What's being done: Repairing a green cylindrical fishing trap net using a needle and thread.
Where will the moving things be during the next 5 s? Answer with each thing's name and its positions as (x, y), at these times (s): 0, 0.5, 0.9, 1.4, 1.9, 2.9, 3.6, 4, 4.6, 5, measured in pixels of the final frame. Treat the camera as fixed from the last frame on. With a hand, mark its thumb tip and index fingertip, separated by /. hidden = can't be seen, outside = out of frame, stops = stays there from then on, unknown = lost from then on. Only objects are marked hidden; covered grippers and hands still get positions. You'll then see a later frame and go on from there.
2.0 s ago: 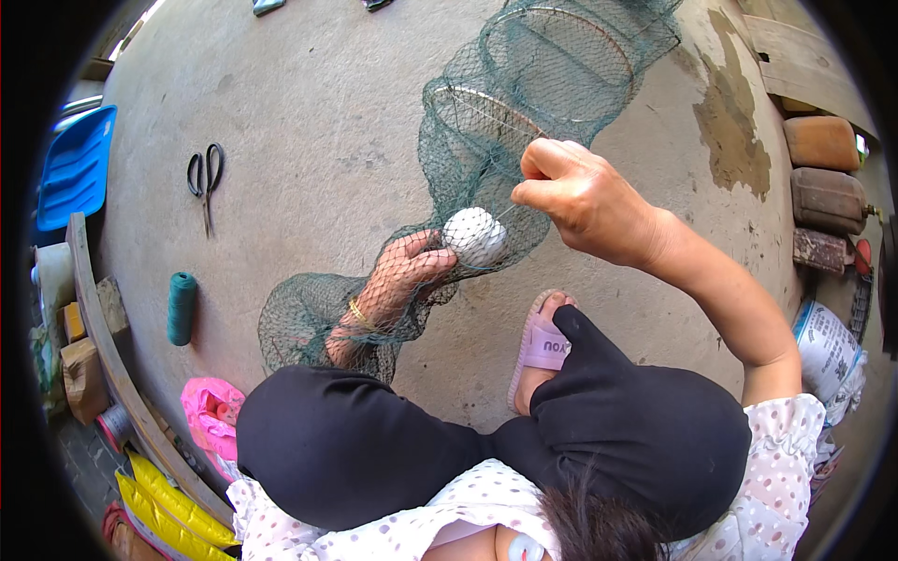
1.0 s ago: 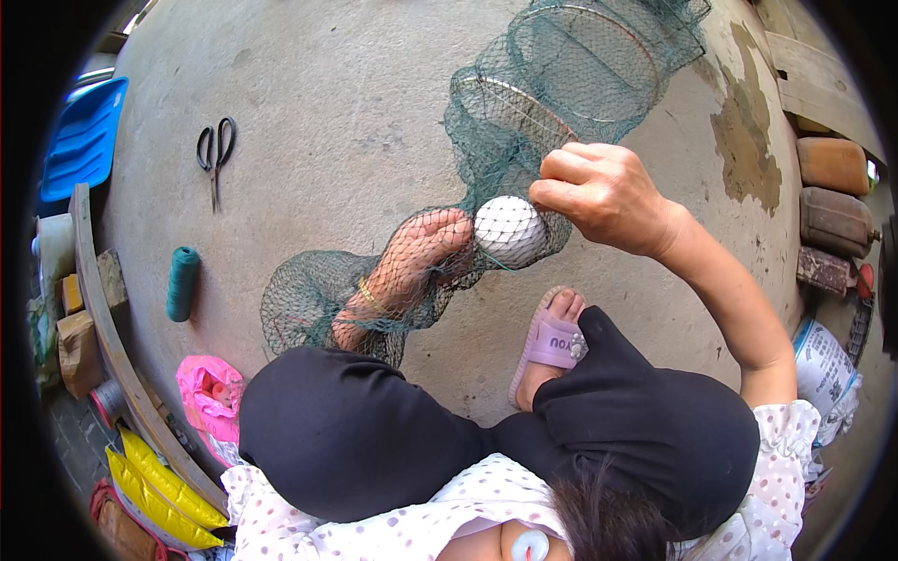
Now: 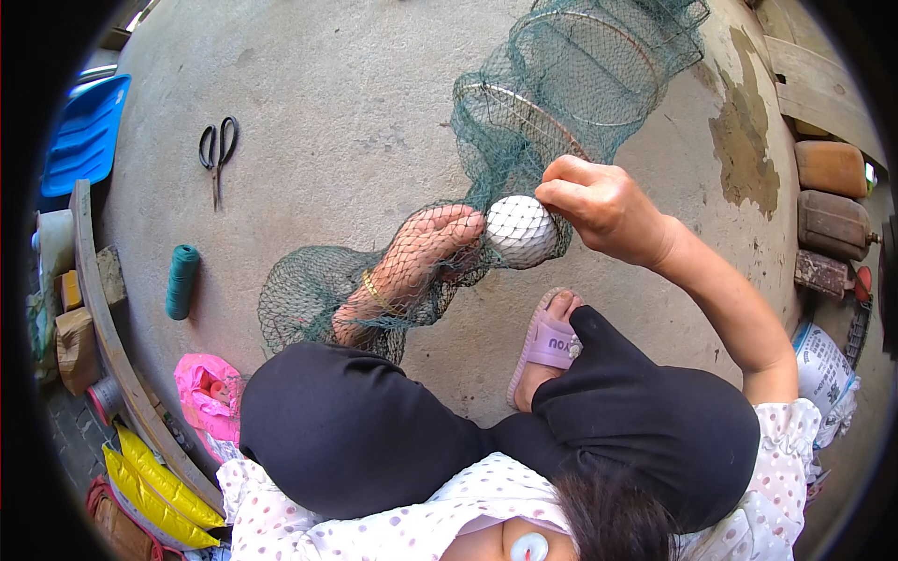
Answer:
white ball float: (521, 230) (523, 228) (520, 228) (516, 229) (516, 223) (493, 220) stops
long metal needle with green thread: (537, 206) (538, 206) (500, 260) (533, 261) (508, 263) (839, 318) hidden hidden hidden (478, 288)
left hand: (481, 216)/(473, 242) (482, 214)/(474, 245) (488, 219)/(493, 226) (495, 214)/(507, 213) (491, 197)/(522, 214) (456, 195)/(492, 206) (267, 364)/(295, 364) (245, 342)/(241, 320) (445, 265)/(461, 219) (472, 273)/(478, 216)
right hand: (562, 208)/(551, 201) (563, 205)/(550, 197) (564, 226)/(530, 179) (520, 279)/(510, 171) (529, 258)/(530, 177) (837, 322)/(840, 323) (781, 267)/(788, 290) (745, 264)/(747, 266) (480, 293)/(466, 279) (474, 312)/(497, 309)

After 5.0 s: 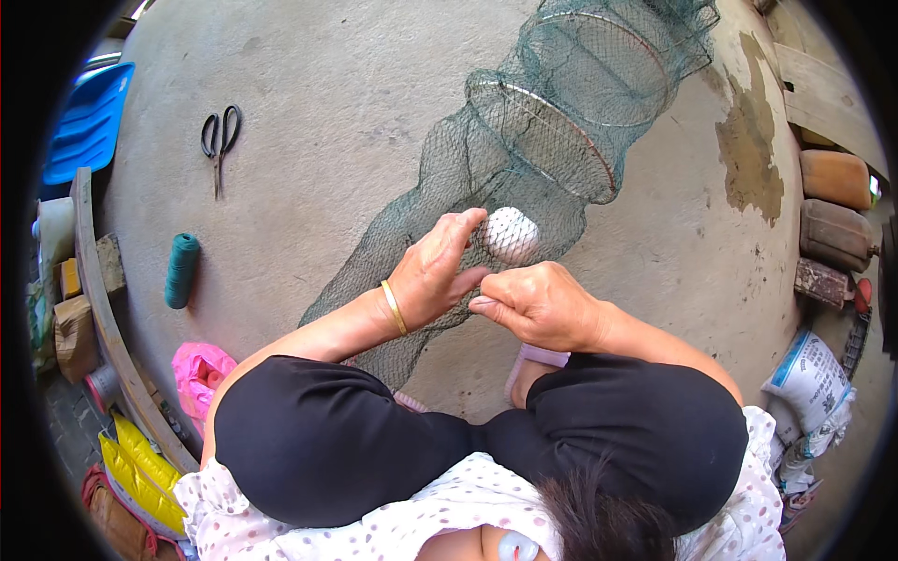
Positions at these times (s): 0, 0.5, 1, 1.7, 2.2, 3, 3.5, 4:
white ball float: (509, 234) (506, 231) (503, 224) (503, 224) (503, 224) (503, 224) (494, 214) (496, 209)
long metal needle with green thread: (481, 285) (483, 293) (486, 302) (534, 254) (513, 255) (510, 249) (501, 240) (498, 231)
left hand: (476, 269)/(484, 212) (504, 265)/(491, 206) (490, 273)/(486, 223) (480, 253)/(484, 246) (485, 257)/(487, 251) (489, 263)/(493, 256) (476, 246)/(475, 242) (475, 230)/(478, 230)
right hand: (476, 309)/(500, 306) (465, 318)/(494, 321) (486, 331)/(519, 332) (577, 269)/(561, 251) (533, 276)/(537, 269) (529, 264)/(534, 256) (534, 240)/(533, 240) (535, 240)/(541, 242)

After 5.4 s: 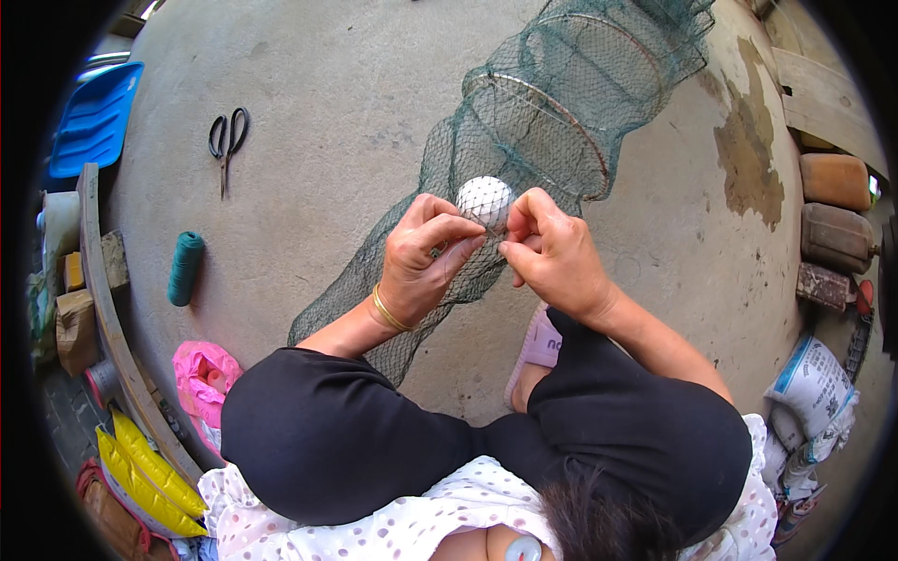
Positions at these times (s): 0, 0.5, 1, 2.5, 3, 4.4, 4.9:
green mesh fishing trap: (516, 151) (516, 143) (515, 139) (528, 161) (473, 145) stops
white ball float: (485, 202) (476, 191) (477, 202) (481, 240) stops
long metal needle with green thread: (497, 236) (495, 224) (493, 218) (703, 307) (636, 149) hidden hidden
left hand: (478, 245)/(478, 234) (477, 227)/(481, 217) (489, 238)/(492, 228) (485, 218)/(477, 215) (596, 186)/(621, 128) unknown
right hand: (513, 245)/(518, 228) (505, 234)/(493, 199) (499, 205)/(506, 196) (842, 287)/(782, 293) (730, 133)/(600, 115) unknown

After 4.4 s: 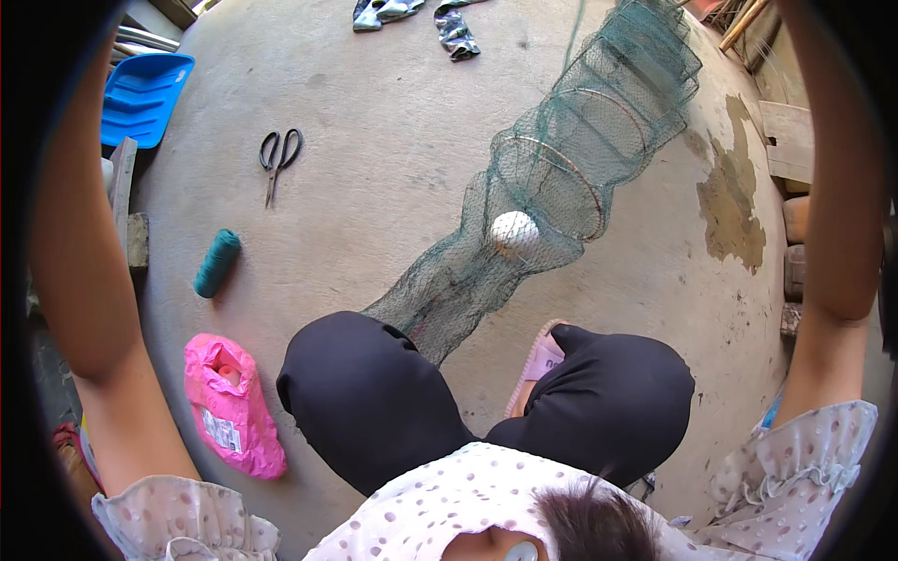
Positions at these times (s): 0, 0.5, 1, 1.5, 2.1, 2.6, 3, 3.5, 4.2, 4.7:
green mesh fishing trap: (540, 196) (540, 196) (540, 196) (540, 196) (540, 196) (540, 196) (540, 196) (540, 196) (509, 204) (510, 204)
long metal needle with green thread: hidden hidden (473, 210) (408, 219) (315, 284) (392, 277) (410, 265) (437, 266) (491, 272) (486, 268)

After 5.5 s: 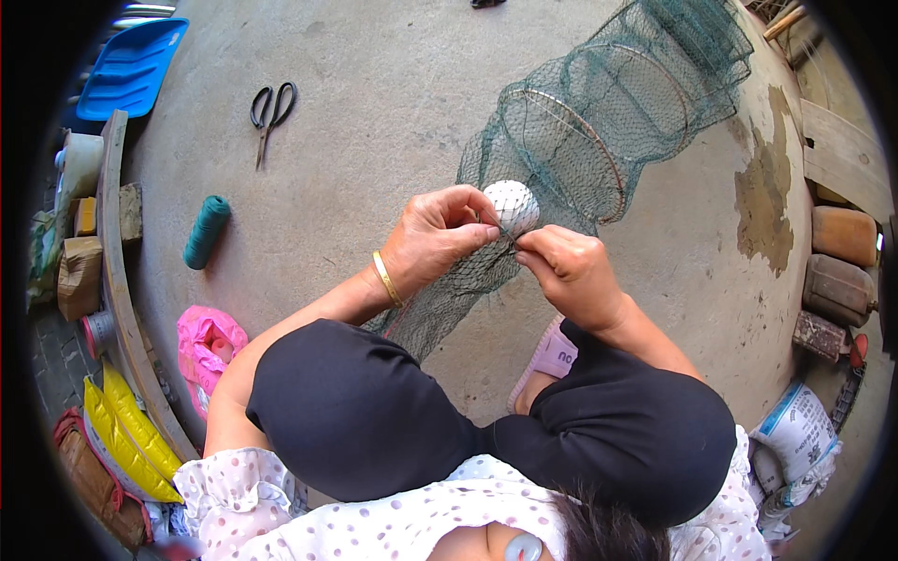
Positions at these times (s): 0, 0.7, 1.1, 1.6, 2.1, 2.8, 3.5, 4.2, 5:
green mesh fishing trap: (544, 168) (544, 174) (548, 173) (533, 188) stops
long metal needle with green thread: (509, 238) hidden hidden hidden hidden (399, 268) (321, 261) (270, 257) (249, 303)
black-handled scissors: (268, 121) (268, 121) (268, 121) (268, 121) (268, 121) (268, 121) (268, 121) (278, 127) (297, 146)
left hand: (494, 235)/(493, 224) (496, 230)/(498, 225) (481, 228)/(481, 228) (512, 263)/(548, 253) (415, 249)/(413, 261) (382, 264)/(392, 270) (305, 224)/(320, 227) (261, 278)/(277, 278) (241, 330)/(250, 343)
right hand: (521, 257)/(523, 248) (709, 137)/(668, 142) (767, 297)/(783, 285) unknown

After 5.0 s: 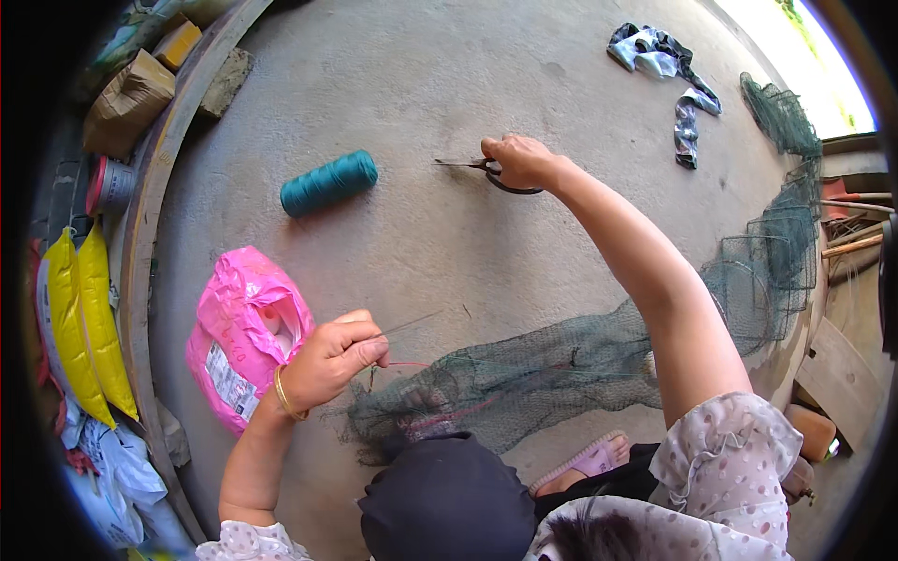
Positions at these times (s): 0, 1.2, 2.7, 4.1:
long metal needle with green thread: (410, 324) (378, 241) (425, 194) (473, 129)
black-handled scissors: (491, 168) (655, 414) (525, 199) (539, 178)
left hand: (389, 353)/(381, 366) (365, 266)/(385, 294) (416, 215)/(416, 229) (460, 144)/(453, 148)
right hand: (505, 165)/(496, 158) (658, 407)/(623, 415) (521, 210)/(530, 186) (466, 138)/(468, 143)

